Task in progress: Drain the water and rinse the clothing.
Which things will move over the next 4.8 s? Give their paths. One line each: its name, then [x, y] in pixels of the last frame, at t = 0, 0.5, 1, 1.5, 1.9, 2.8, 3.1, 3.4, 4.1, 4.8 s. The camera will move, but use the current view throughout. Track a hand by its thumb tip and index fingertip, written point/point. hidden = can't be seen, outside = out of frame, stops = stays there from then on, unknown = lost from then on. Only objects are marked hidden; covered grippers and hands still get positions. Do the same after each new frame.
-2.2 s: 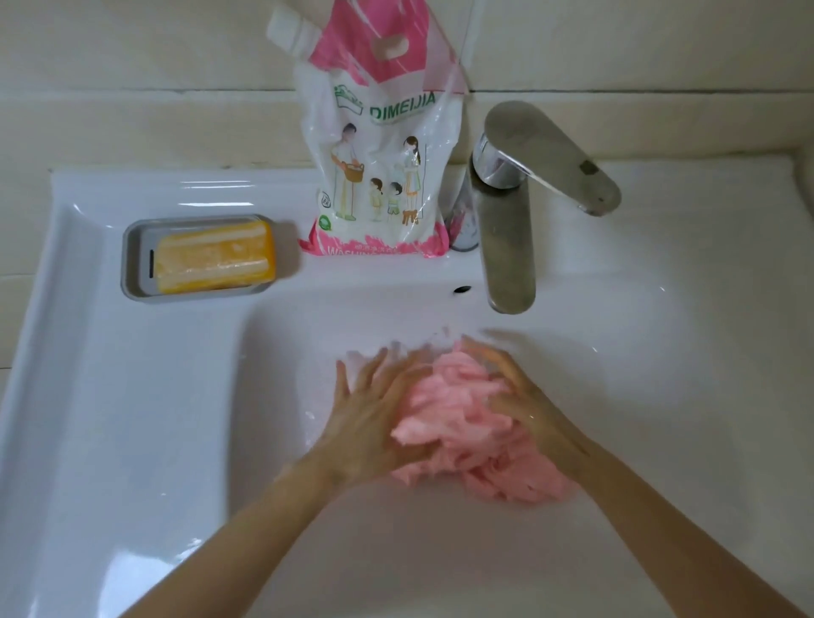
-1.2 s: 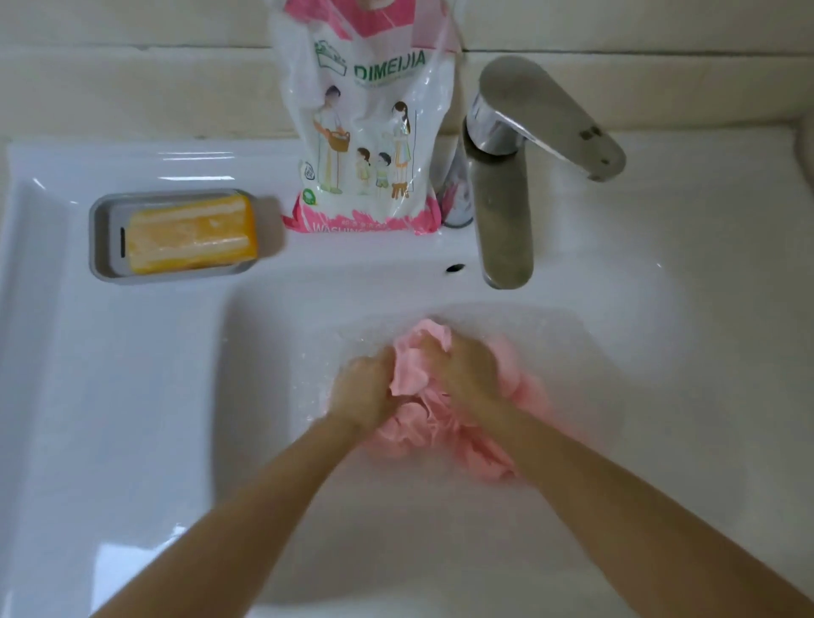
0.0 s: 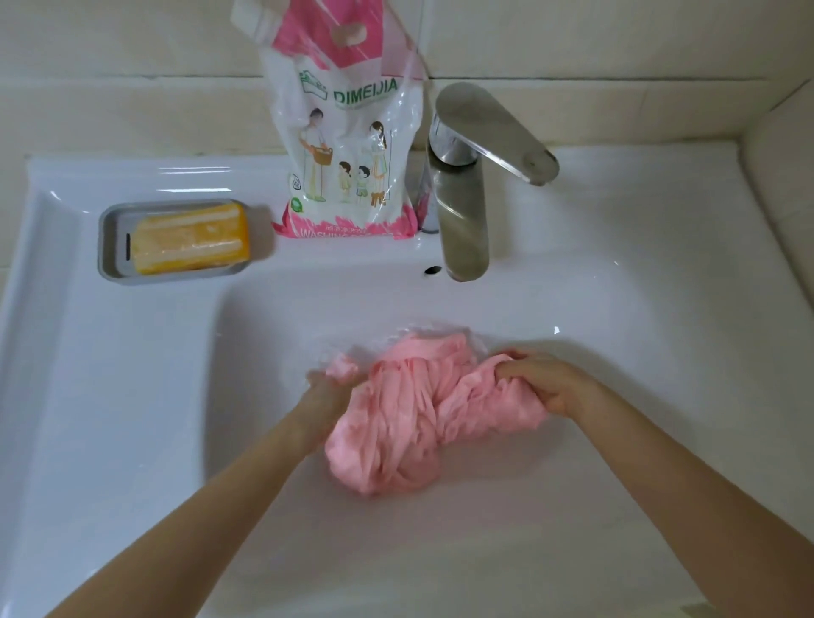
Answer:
pink garment: [420, 408] [406, 407] [408, 417] [407, 412] [399, 419] [402, 406] [405, 397] [416, 395] [421, 442] [416, 434]
left hand: [380, 374]/[360, 377] [431, 409]/[394, 358] [424, 372]/[406, 373] [414, 433]/[395, 395] [402, 420]/[375, 402] [410, 454]/[386, 390] [386, 398]/[382, 376] [407, 361]/[394, 355] [381, 502]/[416, 449] [405, 483]/[404, 437]
right hand: [487, 381]/[482, 369] [405, 364]/[417, 325] [421, 342]/[424, 361] [430, 392]/[415, 349] [393, 384]/[402, 360] [399, 405]/[398, 373] [395, 386]/[403, 360] [403, 352]/[407, 364] [419, 375]/[447, 386] [417, 372]/[442, 374]

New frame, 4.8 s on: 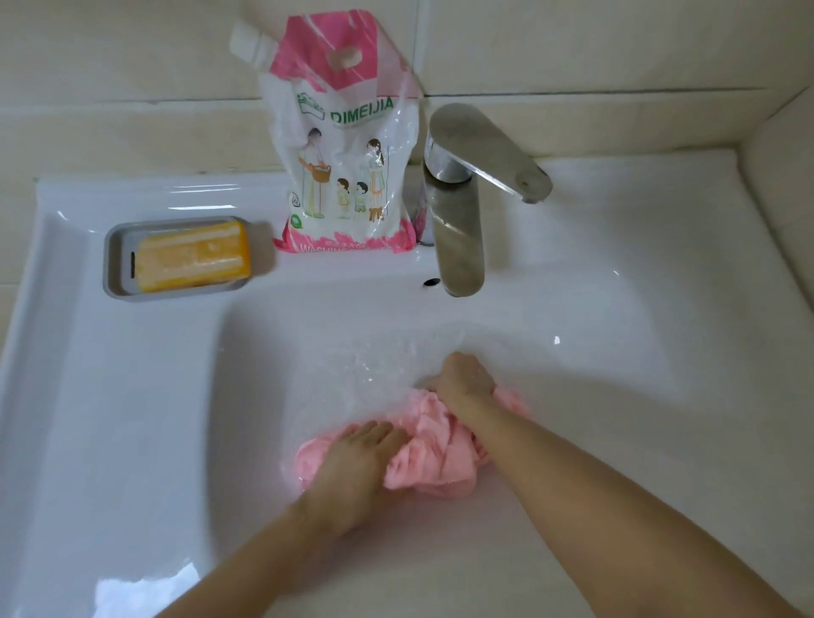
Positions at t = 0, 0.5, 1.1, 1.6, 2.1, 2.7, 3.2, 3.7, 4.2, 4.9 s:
pink garment: [417, 446] [401, 431] [385, 432] [380, 432] [386, 430] [389, 421] stops
left hand: [406, 495]/[405, 449] [436, 480]/[414, 408] [411, 433]/[395, 397] [405, 468]/[373, 407] [411, 444]/[384, 408] [411, 444]/[379, 403] [400, 443]/[380, 404] [403, 422]/[390, 392] [404, 423]/[388, 404] [404, 427]/[387, 397]
right hand: [418, 382]/[443, 383] [453, 373]/[473, 378] [414, 374]/[410, 384] [383, 394]/[397, 392] [419, 380]/[418, 365] [417, 329]/[421, 351] [386, 385]/[401, 386] [388, 418]/[399, 405] [438, 336]/[438, 346] [436, 348]/[435, 357]

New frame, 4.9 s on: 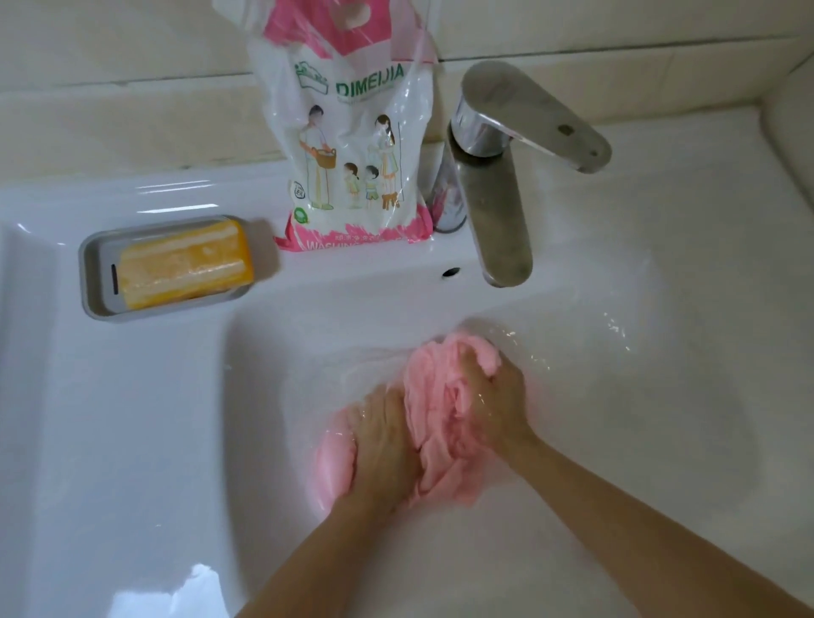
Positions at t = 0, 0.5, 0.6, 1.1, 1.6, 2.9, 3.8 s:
pink garment: [420, 427] [420, 431] [419, 423] [437, 410] [441, 420] [410, 420] [421, 416]
left hand: [432, 429]/[407, 397] [422, 430]/[404, 388] [421, 436]/[405, 409] [457, 454]/[437, 406] [420, 406]/[438, 404] [444, 381]/[430, 365] [433, 389]/[420, 351]
right hand: [462, 343]/[459, 352] [418, 355]/[430, 365] [438, 332]/[452, 344] [495, 457]/[485, 358] [499, 374]/[496, 386] [457, 339]/[453, 329] [451, 360]/[441, 336]

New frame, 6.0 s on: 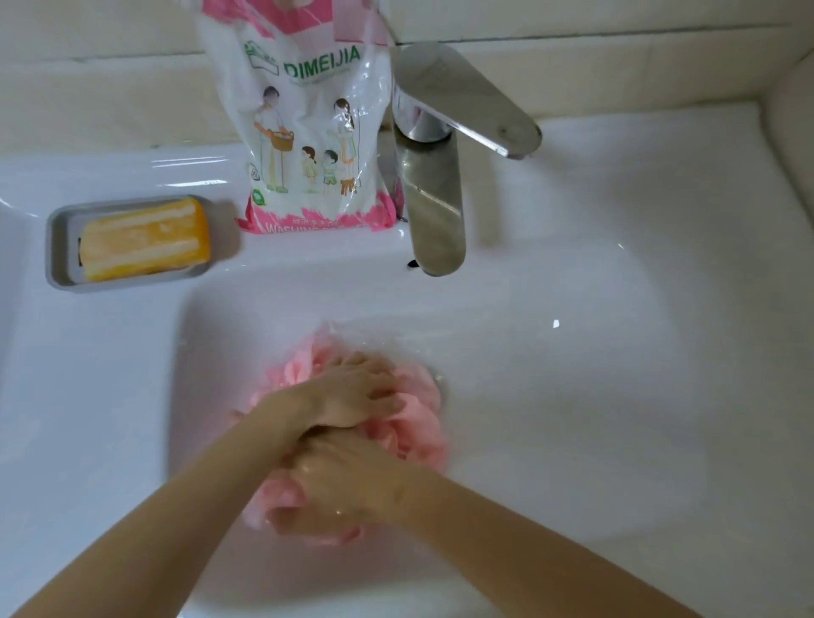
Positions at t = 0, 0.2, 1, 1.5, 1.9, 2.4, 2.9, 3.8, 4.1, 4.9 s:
pink garment: [350, 433] [339, 449] [349, 453] [349, 443] [349, 445] [355, 441] [352, 440] [350, 397] [365, 408] [369, 463]
left hand: [410, 401]/[412, 385] [381, 416]/[377, 382] [373, 435]/[369, 407] [383, 472]/[355, 419] [377, 447]/[352, 418] [379, 439]/[354, 417] [383, 444]/[354, 398] [381, 439]/[351, 351] [378, 422]/[355, 369] [365, 460]/[373, 396]

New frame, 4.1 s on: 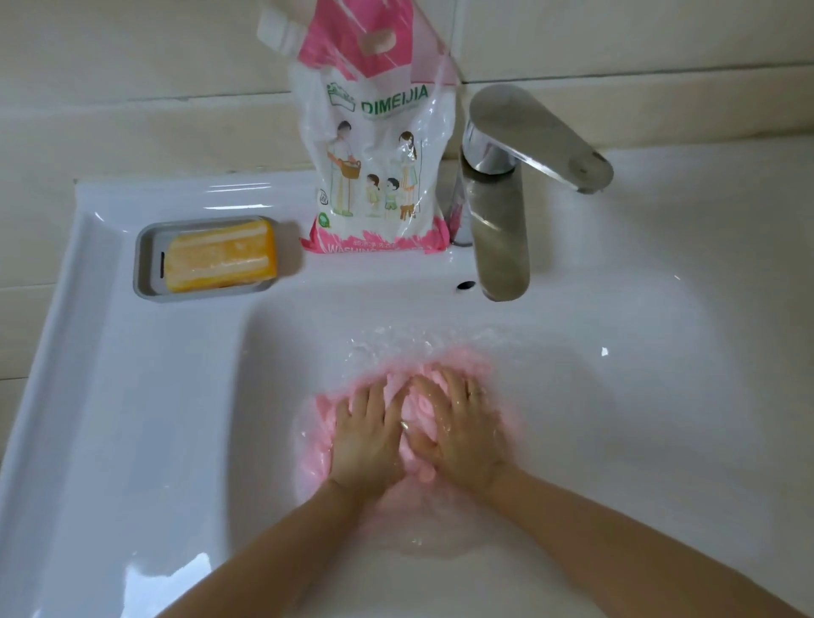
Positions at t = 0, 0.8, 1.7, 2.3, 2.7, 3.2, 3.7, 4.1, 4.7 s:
pink garment: [407, 427] [411, 483] [411, 496] [408, 510] [394, 496] [398, 501] [380, 521] [380, 505] [373, 493]
left hand: [420, 441]/[398, 387] [409, 480]/[415, 415] [419, 489]/[410, 443] [408, 560]/[400, 446] [385, 489]/[393, 436] [394, 476]/[385, 441] [391, 608]/[382, 469] [380, 526]/[365, 444] [380, 495]/[377, 466]
right hand: [407, 422]/[418, 383] [434, 415]/[461, 406] [441, 423]/[470, 420] [415, 579]/[450, 453] [390, 501]/[404, 441] [388, 473]/[400, 443] [400, 574]/[424, 465] [392, 507]/[392, 458] [401, 503]/[409, 481]

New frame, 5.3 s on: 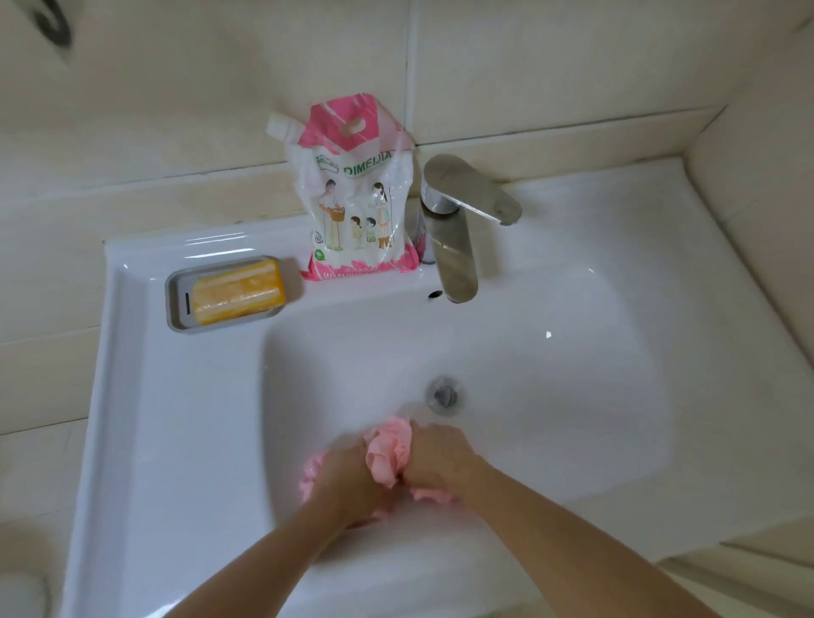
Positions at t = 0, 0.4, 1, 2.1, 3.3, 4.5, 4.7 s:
pink garment: [387, 465] [407, 473] [387, 491] [390, 480] [445, 402] [434, 397] [430, 401]
chrome faucet lever: [471, 189] [471, 189] [468, 190] [450, 185] stops
left hand: [390, 487]/[376, 449] [393, 527]/[380, 440] outside/[362, 514] [356, 586]/[364, 511] [450, 470]/[421, 380] [422, 385]/[384, 361] [450, 433]/[421, 384]
right hand: [396, 471]/[399, 445] [452, 402]/[466, 382] [501, 250]/[491, 236] [460, 418]/[449, 382] [449, 443]/[458, 377] [482, 348]/[492, 329] [440, 411]/[443, 364]

